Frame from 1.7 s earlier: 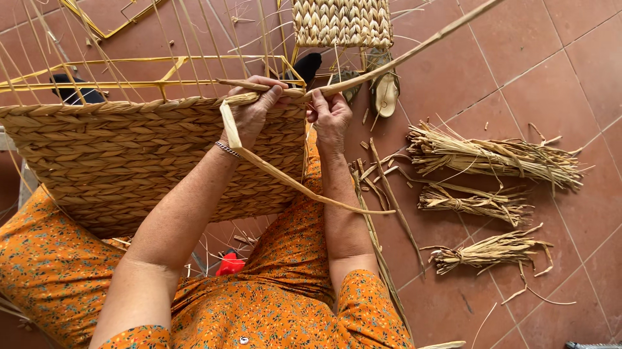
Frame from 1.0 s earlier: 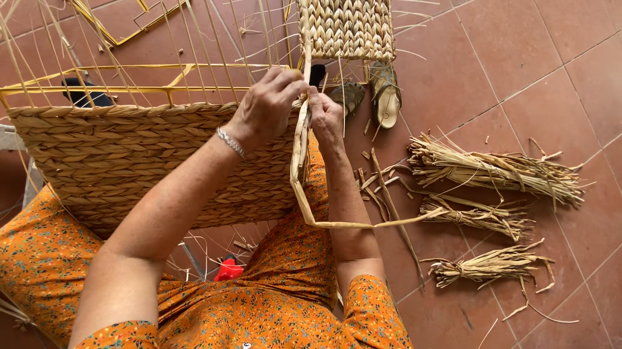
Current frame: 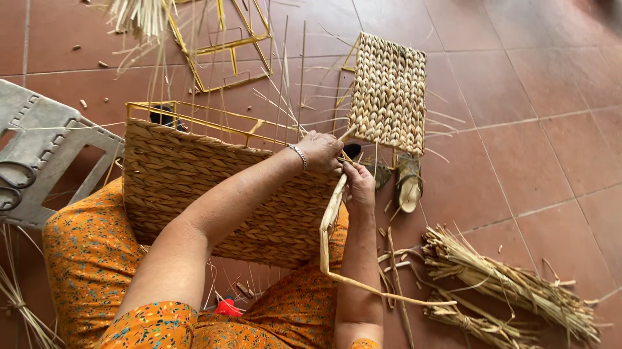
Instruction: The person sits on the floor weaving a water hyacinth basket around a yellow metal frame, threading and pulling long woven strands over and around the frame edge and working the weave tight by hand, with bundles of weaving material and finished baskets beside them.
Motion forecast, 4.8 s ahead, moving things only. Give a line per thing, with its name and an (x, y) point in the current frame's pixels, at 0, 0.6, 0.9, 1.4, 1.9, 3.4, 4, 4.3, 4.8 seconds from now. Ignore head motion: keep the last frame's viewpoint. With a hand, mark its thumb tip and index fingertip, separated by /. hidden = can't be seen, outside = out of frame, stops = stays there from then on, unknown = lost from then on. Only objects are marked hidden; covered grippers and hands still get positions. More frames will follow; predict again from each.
woven basket on yellow metal frame: (228, 194) (232, 190) (228, 190) (223, 192) (218, 193) (213, 195) stops
long bent water hyacinth strand: (326, 269) (332, 264) (337, 268) (345, 267) (357, 261) (380, 249) (268, 132) (239, 120) (203, 167)
long water hyacinth strand: (346, 134) (321, 136) (308, 138) (286, 140) hidden (327, 183) (288, 263) (287, 249) (285, 241)
left hand: (340, 169)/(333, 160) (333, 164)/(333, 157) (335, 167)/(338, 162) (347, 175)/(353, 169) (361, 155)/(364, 152) (328, 169)/(324, 163) (326, 205)/(327, 199) (308, 182)/(316, 168) (285, 179)/(282, 180)
right hand: (347, 164)/(347, 161) (347, 162)/(344, 158) (347, 161)/(340, 157) (349, 166)/(349, 158) (351, 160)/(352, 156) (348, 185)/(346, 177) (332, 173)/(332, 168) (331, 183)/(329, 178) (332, 167)/(335, 166)

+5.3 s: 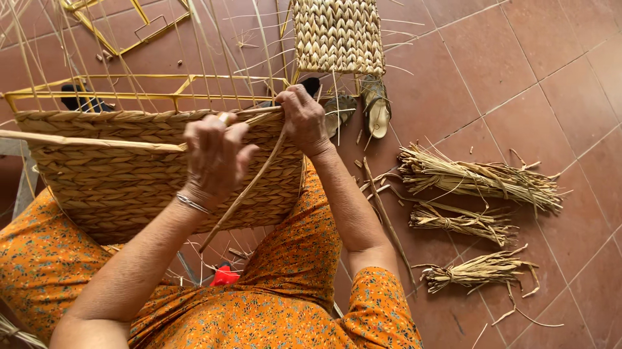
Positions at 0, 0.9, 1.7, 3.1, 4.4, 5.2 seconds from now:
long bent water hyacinth strand: (121, 144) (112, 177) (112, 197) (92, 133) (91, 140) (76, 133)
long water hyacinth strand: (248, 189) (192, 55) (193, 110) (255, 111) (250, 127) (246, 123)
left hand: (256, 150)/(242, 126) (270, 109)/(268, 106) (264, 131)/(267, 114) (235, 114)/(238, 102) (237, 122)/(237, 95) (229, 124)/(221, 122)
right hand: (283, 100)/(280, 97) (290, 105)/(288, 102) (278, 109)/(277, 107) (275, 116)/(270, 102) (262, 109)/(262, 107) (257, 96)/(257, 93)

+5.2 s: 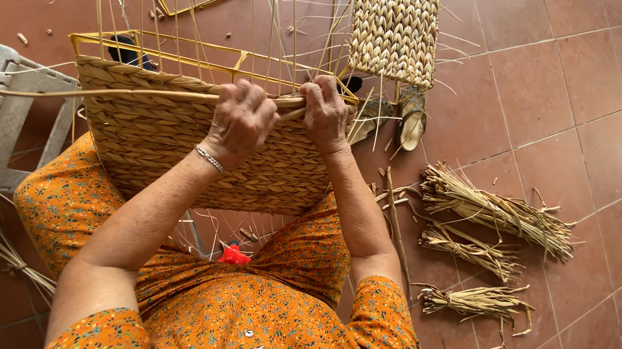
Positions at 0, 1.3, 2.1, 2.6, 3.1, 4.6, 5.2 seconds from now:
woven basket on yellow metal frame: (209, 136) (210, 137) (208, 134) (214, 142) (219, 148) (210, 138) (203, 145)
long bent water hyacinth strand: (131, 93) (161, 155) (200, 143) (197, 139) (193, 135) (190, 147) (193, 150)
long water hyacinth strand: (290, 114) (225, 65) (265, 96) (242, 94) (222, 92) (231, 89) (220, 89)
long brownish water hyacinth strand: (398, 233) (398, 233) (398, 233) (401, 259) (390, 188) (109, 189) (103, 202)
left hand: (273, 112)/(266, 108) (287, 112)/(292, 107) (208, 90)/(205, 89) unknown
right hand: (306, 90)/(307, 87) (299, 92)/(300, 92) (345, 108)/(345, 104) (383, 204)/(382, 195) (381, 197)/(383, 193) (343, 109)/(339, 111) (351, 97)/(339, 100)

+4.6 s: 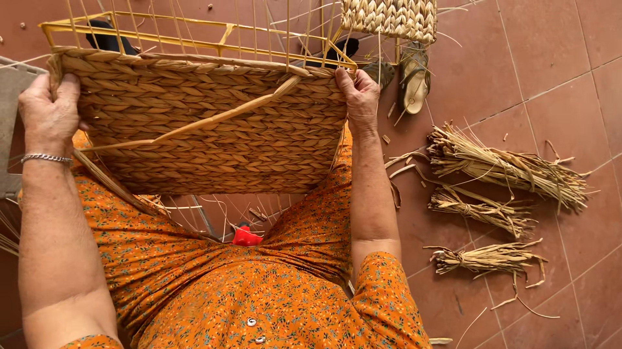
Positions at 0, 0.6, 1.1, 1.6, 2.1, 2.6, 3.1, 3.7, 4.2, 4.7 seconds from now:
woven basket on yellow metal frame: (204, 118) (198, 126) (216, 118) (219, 116) (214, 111) (212, 111) (219, 118) (216, 114) (214, 108) (217, 113)
long bent water hyacinth strand: (185, 130) (188, 133) (203, 133) (211, 128) (174, 143) (172, 142) (136, 124) (146, 84) (202, 2) (114, 50)
long water hyacinth strand: (219, 61) (207, 63) (234, 61) (230, 59) hidden hidden hidden hidden hidden hidden
long brownish water hyacinth strand: (109, 182) (107, 197) (98, 191) (111, 146) (130, 86) (134, 91) (112, 110) (123, 99) (268, 60) (233, 164)
left hand: (71, 75)/(76, 86) (65, 97)/(71, 107) (71, 86)/(50, 83) unknown
right hand: (342, 71)/(339, 73) (350, 56)/(337, 62) (347, 54)/(350, 52) (303, 58)/(306, 41) (304, 64)/(305, 59) (303, 44)/(306, 40) (298, 59)/(289, 52) (296, 49)/(295, 40) (291, 48)/(288, 37) (282, 58)/(282, 55)

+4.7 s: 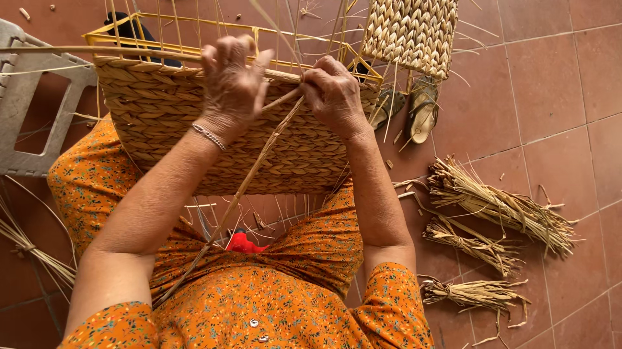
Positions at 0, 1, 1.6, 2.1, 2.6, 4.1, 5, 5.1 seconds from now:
long bent water hyacinth strand: (146, 52) (178, 121) (185, 24) (171, 169) (244, 116) (271, 10) (134, 79) (130, 84)
long brownish water hyacinth strand: (248, 179) (138, 93) (128, 88) (139, 51) (131, 81) (157, 139) (215, 161) (215, 162)
left hand: (264, 78)/(266, 56) (254, 96)/(247, 96) (277, 71)/(280, 58) (261, 70)/(278, 76) (234, 70)/(228, 66) (277, 53)/(271, 50) (231, 64)/(227, 47) (234, 72)/(231, 69)
right hand: (305, 81)/(305, 79) (307, 80)/(296, 67) (303, 71)/(304, 66) (296, 66)/(297, 63) (292, 66)/(297, 67) (292, 65)/(296, 63) (282, 64)/(288, 67) (284, 63)/(291, 66)

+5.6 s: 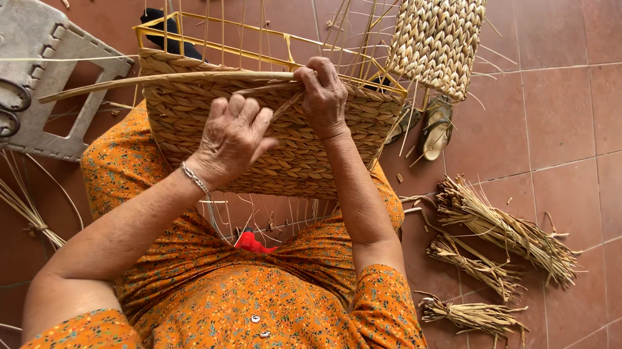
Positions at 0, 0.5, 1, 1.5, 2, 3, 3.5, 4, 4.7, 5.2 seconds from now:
long bent water hyacinth strand: (165, 78) (182, 77) (168, 72) (149, 70) (95, 40) (219, 72) (204, 70) (188, 85) (186, 91) (140, 96)
long brownish water hyacinth strand: (277, 111) (196, 63) (321, 27) (283, 110) (277, 97) (250, 55) (245, 58) (233, 67) (259, 67) (275, 102)
left hand: (261, 135)/(256, 114) (157, 57)/(156, 58) (295, 95)/(301, 82) (285, 41)/(284, 41) (278, 87)/(286, 94) (268, 53)/(258, 51) (273, 68)/(262, 64) (241, 65)/(234, 66) (236, 57)/(228, 60) (289, 156)/(287, 142)
right hand: (305, 68)/(302, 67) (294, 98)/(297, 94) (298, 103)/(304, 97) (287, 109)/(299, 108) (284, 104)/(291, 93) (301, 86)/(305, 82) (301, 83)/(312, 76) (417, 127)/(420, 124) (388, 122)/(389, 117) (389, 119)/(391, 116)

